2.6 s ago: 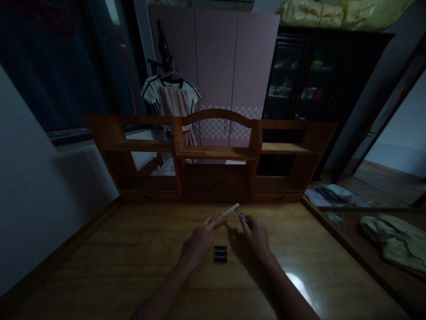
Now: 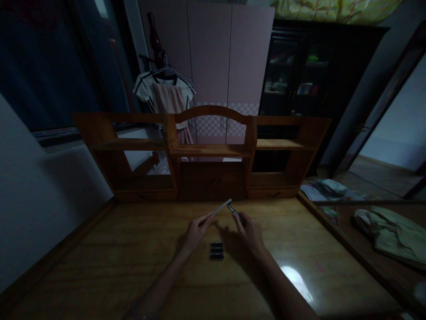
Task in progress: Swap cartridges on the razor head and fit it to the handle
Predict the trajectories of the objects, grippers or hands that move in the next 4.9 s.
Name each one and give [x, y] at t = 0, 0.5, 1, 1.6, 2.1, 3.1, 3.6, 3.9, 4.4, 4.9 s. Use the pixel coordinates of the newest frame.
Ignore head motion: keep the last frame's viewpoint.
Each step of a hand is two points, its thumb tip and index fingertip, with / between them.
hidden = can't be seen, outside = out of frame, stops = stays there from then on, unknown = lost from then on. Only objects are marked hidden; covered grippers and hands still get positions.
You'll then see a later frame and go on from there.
white toothbrush: [216, 211] [212, 209] [215, 210] [215, 211] [216, 209] [208, 204] [211, 205] [216, 208] stops
razor handle: [237, 214] [237, 214] [238, 213] [236, 211] [237, 210] [242, 204] [239, 208] [238, 208] stops
left hand: [212, 218]/[214, 212] [207, 215]/[210, 210] [211, 217]/[213, 211] [210, 216]/[213, 213] [211, 215]/[213, 212] [206, 212]/[208, 209] [208, 214]/[209, 209] [213, 217]/[214, 211] stops
right hand: [236, 216]/[235, 218] [235, 216]/[233, 215] [236, 215]/[234, 215] [237, 213]/[235, 216] [240, 214]/[236, 215] [244, 212]/[242, 208] [240, 215]/[237, 208] [241, 211]/[234, 212] [242, 210]/[235, 214] [240, 211]/[235, 217]

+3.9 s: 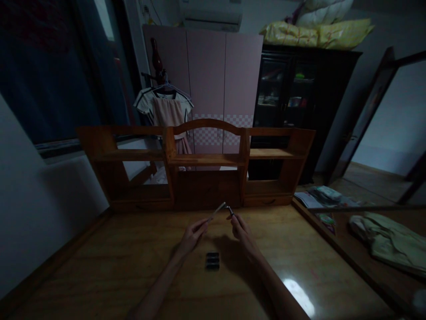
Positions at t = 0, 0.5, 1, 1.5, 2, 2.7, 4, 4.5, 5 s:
right hand: [236, 218]/[229, 220] [236, 217]/[230, 221] [235, 218]/[231, 225] [234, 219]/[233, 227] stops

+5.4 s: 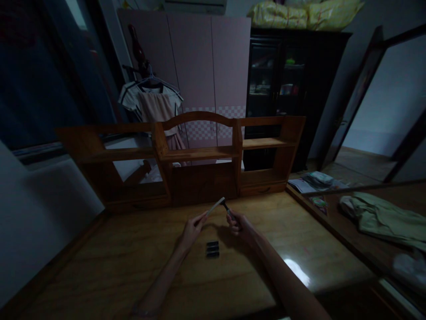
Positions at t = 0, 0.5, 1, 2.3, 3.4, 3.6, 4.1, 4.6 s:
white toothbrush: [210, 211] [210, 211] [209, 210] [201, 205] [211, 208] [205, 208] stops
left hand: [208, 217]/[209, 212] [208, 218]/[210, 211] [205, 217]/[209, 213] [198, 214]/[199, 205] [205, 216]/[208, 210] [201, 214]/[203, 210] stops

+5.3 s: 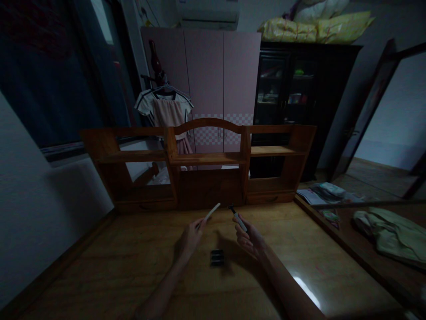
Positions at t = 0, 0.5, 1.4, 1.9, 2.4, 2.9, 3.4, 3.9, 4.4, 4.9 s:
white toothbrush: [207, 217] [213, 217] [216, 217] [216, 216] [214, 215] [214, 215] [216, 217] [216, 216] [215, 217] [208, 215]

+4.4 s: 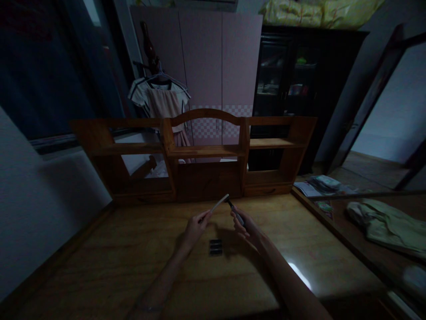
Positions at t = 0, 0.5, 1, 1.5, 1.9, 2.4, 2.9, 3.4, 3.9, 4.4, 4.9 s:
white toothbrush: [213, 208] [206, 206] [204, 221] [204, 223] [198, 233] [193, 263] [193, 258] stops
razor handle: [236, 213] [237, 212] [227, 216] [228, 217] [230, 216] [236, 210] [237, 210] [237, 209] [235, 208] [224, 220] [225, 218]
dark razor cartridge: [216, 247] [216, 247] [216, 247] [216, 247] [216, 247] [216, 247] [218, 248] [217, 246] [207, 205] [212, 215] [211, 213]
left hand: [210, 215]/[213, 211] [202, 212]/[204, 211] [199, 230]/[201, 224] [201, 231]/[202, 226] [196, 238]/[198, 240] [206, 239]/[206, 239] [219, 252]/[218, 247] [218, 251]/[217, 246] [207, 205]/[208, 206] [208, 215]/[210, 215] [210, 215]/[213, 210]
right hand: [236, 208]/[233, 217] [237, 208]/[238, 218] [226, 223]/[225, 222] [226, 224]/[226, 220] [228, 221]/[226, 219] [235, 216]/[233, 216] [235, 216]/[234, 216] [235, 215]/[235, 216] [235, 213]/[235, 219] [224, 219]/[223, 226] [224, 218]/[224, 224]

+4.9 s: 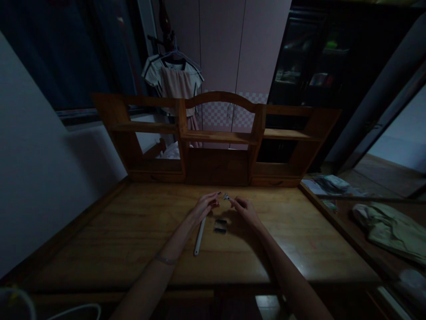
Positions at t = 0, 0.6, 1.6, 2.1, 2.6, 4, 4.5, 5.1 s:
left hand: [218, 197]/[221, 193] [218, 198]/[223, 195] [222, 200]/[226, 197] [222, 202]/[226, 198] stops

